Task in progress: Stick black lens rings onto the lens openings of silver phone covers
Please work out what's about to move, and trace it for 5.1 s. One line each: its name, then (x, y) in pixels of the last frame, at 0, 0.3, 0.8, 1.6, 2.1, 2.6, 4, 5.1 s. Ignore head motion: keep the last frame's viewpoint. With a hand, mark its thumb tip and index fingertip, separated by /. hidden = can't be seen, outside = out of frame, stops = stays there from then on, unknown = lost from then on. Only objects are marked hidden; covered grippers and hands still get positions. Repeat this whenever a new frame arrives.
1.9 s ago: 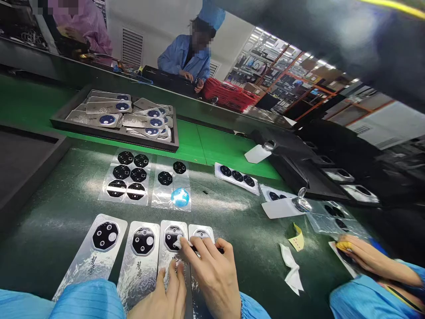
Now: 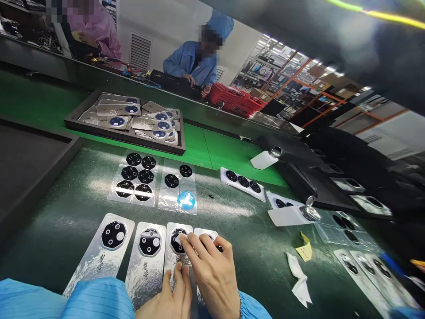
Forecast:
small white wiping cloth: (179, 239) (179, 238) (177, 238) (178, 239) (196, 240) (170, 250) (151, 251) (151, 248)
left hand: (183, 302)/(193, 275) (184, 300)/(193, 273) (183, 299)/(196, 274) (185, 297)/(191, 274) (191, 305)/(193, 281) unknown
right hand: (196, 246)/(181, 236) (197, 246)/(181, 236) (197, 246)/(181, 237) (195, 243)/(182, 236) (213, 245)/(200, 236) (181, 257)/(174, 250) (165, 257)/(155, 251) (164, 255)/(154, 253)

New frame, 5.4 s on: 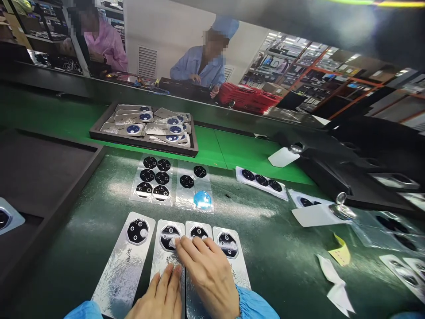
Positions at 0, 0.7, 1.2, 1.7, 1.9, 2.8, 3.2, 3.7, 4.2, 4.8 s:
small white wiping cloth: (173, 243) (175, 240) (178, 235) (169, 235) (168, 234) (175, 236) (176, 242) (186, 237) (194, 254) (194, 271)
left hand: (181, 307)/(180, 280) (180, 306)/(181, 279) (178, 304)/(181, 279) (180, 301)/(181, 279) (179, 300)/(181, 279) (178, 301)/(181, 278) (177, 302)/(181, 280) (179, 303)/(183, 278) (179, 278)/(178, 257) (200, 273)/(195, 278)
right hand: (186, 249)/(177, 250) (190, 245)/(180, 243) (187, 236)/(184, 240) (180, 236)/(173, 239) (179, 238)/(172, 242) (185, 236)/(181, 241) (187, 244)/(178, 246) (197, 239)/(191, 240) (195, 244)/(191, 254) (214, 278)/(199, 267)

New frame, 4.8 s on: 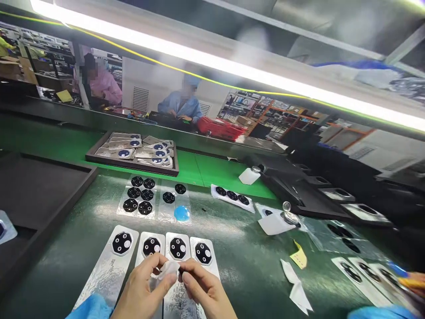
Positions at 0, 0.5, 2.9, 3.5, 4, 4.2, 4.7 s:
small white wiping cloth: (169, 270) (177, 278) (194, 233) (149, 245) stops
left hand: (174, 271)/(171, 278) (184, 279)/(178, 288) unknown
right hand: (184, 270)/(175, 268) (190, 288)/(182, 266) (204, 232)/(201, 229) (156, 244)/(155, 252) (160, 245)/(154, 250) stops

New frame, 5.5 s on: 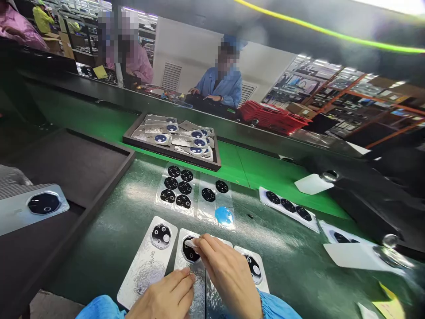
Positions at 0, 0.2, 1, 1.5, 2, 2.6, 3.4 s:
small white wiping cloth: (190, 244) (166, 242) (162, 242) (162, 241) (160, 233) stops
left hand: (195, 310)/(197, 290) (193, 318)/(196, 294) (192, 311)/(192, 297) (192, 308)/(190, 299) (196, 304)/(191, 293) (195, 301)/(193, 294) outside/(196, 295)
right hand: (199, 246)/(194, 251) (177, 241)/(173, 247) (176, 246)/(168, 251) (177, 248)/(169, 254) (170, 233)/(167, 239) (172, 239)/(164, 240) (169, 237)/(164, 239)

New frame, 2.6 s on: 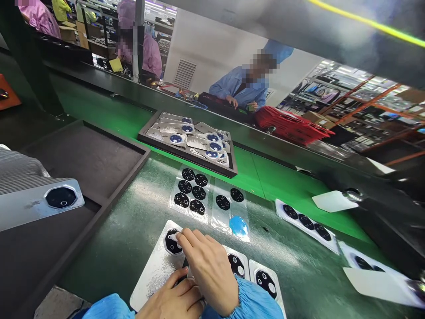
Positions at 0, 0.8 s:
left hand: (208, 313)/(206, 305) outside/(208, 306)

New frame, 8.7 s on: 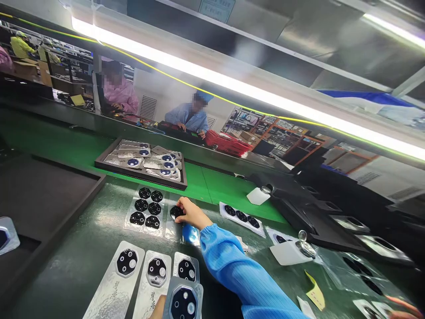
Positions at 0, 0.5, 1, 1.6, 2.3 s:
silver phone cover: hidden hidden (191, 318) (214, 290) (216, 286)
black lens ring: (177, 213) (177, 213) (206, 221) (231, 233) (233, 237)
right hand: (173, 211)/(175, 206) (174, 212)/(175, 207) (203, 228)/(204, 217) (235, 240)/(227, 227) (237, 242)/(227, 231)

